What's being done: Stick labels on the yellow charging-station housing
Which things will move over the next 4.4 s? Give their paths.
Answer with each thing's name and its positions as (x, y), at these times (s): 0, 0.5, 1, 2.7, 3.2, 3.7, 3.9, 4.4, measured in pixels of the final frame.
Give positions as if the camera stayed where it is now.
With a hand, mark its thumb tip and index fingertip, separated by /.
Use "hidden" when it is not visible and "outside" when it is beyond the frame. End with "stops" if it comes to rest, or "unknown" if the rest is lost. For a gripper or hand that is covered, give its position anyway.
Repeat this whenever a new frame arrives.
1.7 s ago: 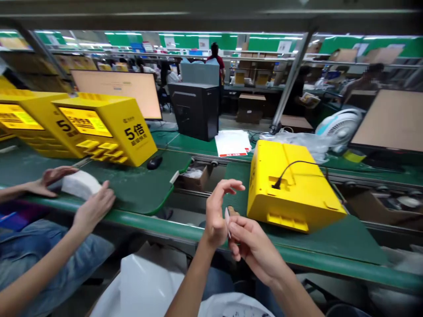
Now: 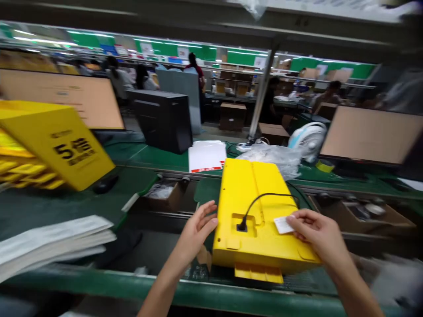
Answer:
small white label: (284, 225) (298, 193) (309, 166) (289, 224) stops
bundle of white label sheets: (53, 245) (2, 276) (134, 286) hidden (207, 261) (204, 261) (204, 262) (206, 258)
left hand: (219, 217)/(214, 201) (55, 245)/(51, 241) (132, 295)/(168, 246) unknown

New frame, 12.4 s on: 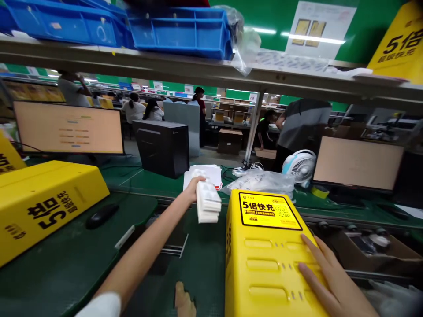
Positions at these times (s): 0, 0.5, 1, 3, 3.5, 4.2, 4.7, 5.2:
yellow charging-station housing: (271, 260) (286, 272) stops
bundle of white label sheets: (208, 201) (228, 181) stops
red strip label: (199, 193) (199, 193) (189, 204) outside outside outside (274, 276) (272, 233)
white backing sheet: (200, 174) (203, 181) (179, 185) outside hidden hidden hidden hidden
left hand: (210, 177)/(214, 183) (207, 176)/(200, 175) (180, 183)/(180, 183) outside/(94, 287) outside/(138, 281) unknown

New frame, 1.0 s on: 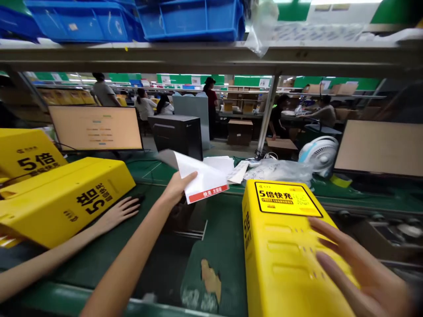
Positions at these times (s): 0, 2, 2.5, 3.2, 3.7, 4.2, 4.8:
red strip label: (208, 193) outside outside (216, 312) (298, 258) (292, 220) (297, 223)
white backing sheet: (197, 175) outside hidden hidden hidden hidden hidden
left hand: (199, 173)/(198, 173) outside/(147, 257) outside/(181, 254) unknown

